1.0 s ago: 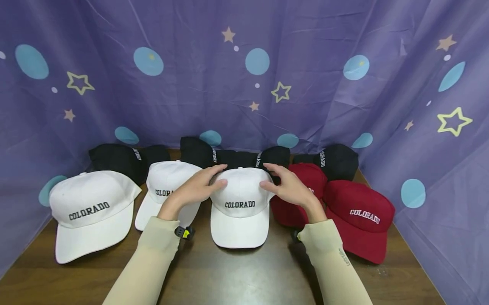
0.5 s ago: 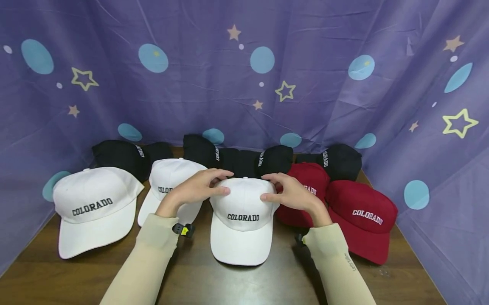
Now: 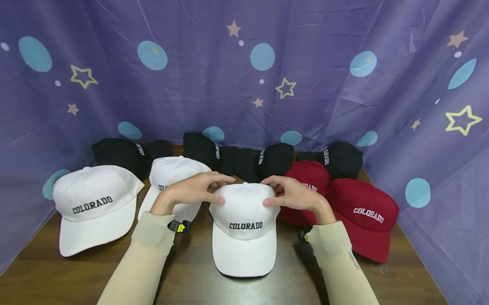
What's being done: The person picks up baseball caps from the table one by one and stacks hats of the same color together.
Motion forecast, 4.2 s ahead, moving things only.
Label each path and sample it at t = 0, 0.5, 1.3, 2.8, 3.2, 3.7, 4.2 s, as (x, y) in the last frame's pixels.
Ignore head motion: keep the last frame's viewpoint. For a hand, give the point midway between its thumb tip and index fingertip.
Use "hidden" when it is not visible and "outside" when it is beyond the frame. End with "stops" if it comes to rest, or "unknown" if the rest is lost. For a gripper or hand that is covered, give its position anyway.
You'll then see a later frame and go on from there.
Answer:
white Colorado baseball cap: (170, 185) (170, 185) (170, 185) (170, 185) (170, 185) (182, 195) (181, 198)
left hand: (223, 191) (223, 193) (222, 188) (168, 150) (167, 155) (166, 165) (153, 167)
right hand: (257, 196) (255, 194) (253, 191) (254, 177) (247, 179) stops

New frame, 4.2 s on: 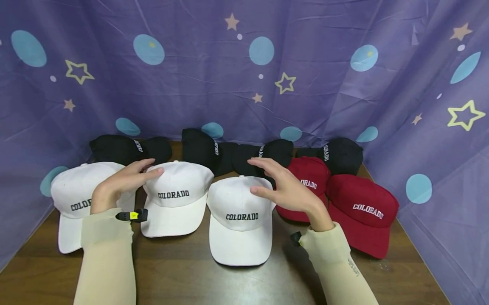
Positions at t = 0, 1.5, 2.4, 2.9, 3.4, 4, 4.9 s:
white Colorado baseball cap: (175, 197) (185, 184) (237, 200) (241, 204) (243, 210) (244, 208) (243, 212)
left hand: (151, 164) (144, 158) (207, 168) (213, 170) (217, 179) (219, 174) (219, 178)
right hand: (245, 177) (247, 170) (254, 173) (259, 174) (260, 174) (256, 178) (253, 182)

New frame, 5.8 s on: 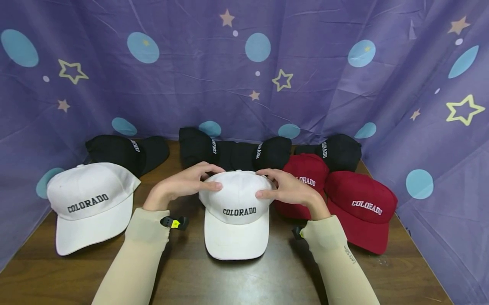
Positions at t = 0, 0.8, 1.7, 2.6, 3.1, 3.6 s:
left hand: (218, 181) (218, 182) (221, 182) (222, 180) (206, 167) (175, 154)
right hand: (252, 185) (252, 185) (255, 186) (259, 186) (261, 178) (260, 171)

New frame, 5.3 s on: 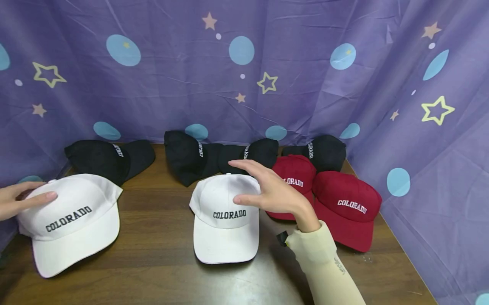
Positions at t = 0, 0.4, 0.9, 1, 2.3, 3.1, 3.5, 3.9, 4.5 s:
white Colorado baseball cap: hidden (83, 234) (110, 223) (116, 217) (215, 210) (222, 211) (223, 209) (226, 213) (225, 217)
right hand: (227, 182) (226, 183) (228, 182) (229, 181) (229, 176) (242, 180) (248, 178) (247, 182) (246, 188)

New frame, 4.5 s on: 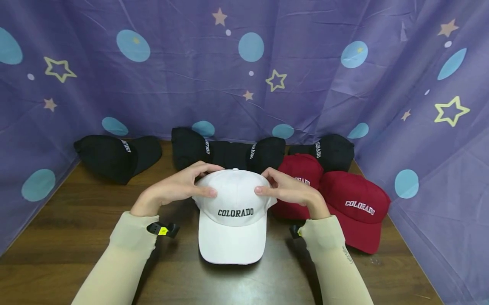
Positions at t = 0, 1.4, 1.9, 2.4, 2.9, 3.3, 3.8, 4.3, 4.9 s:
left hand: (215, 182) (215, 184) (215, 185) (216, 184) (216, 183) (215, 182) (215, 180) (207, 167) (169, 147)
right hand: (253, 187) (252, 188) (251, 188) (251, 189) (251, 189) (251, 186) (251, 185) (252, 179) (251, 169)

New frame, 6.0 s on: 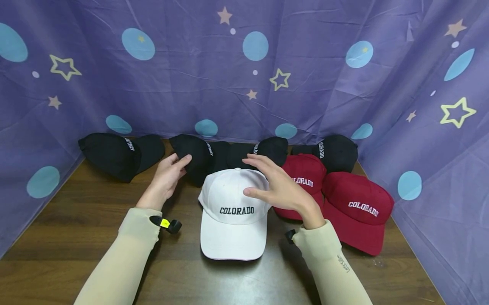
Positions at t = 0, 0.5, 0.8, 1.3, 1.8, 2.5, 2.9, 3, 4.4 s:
black Colorado baseball cap: (199, 156) (189, 155) (177, 154) (166, 144) (179, 165) (207, 213) (213, 221) (218, 219) (189, 209)
left hand: (186, 156) (171, 144) (165, 139) (148, 130) (147, 145) (180, 185) (186, 187) (187, 186) (156, 170)

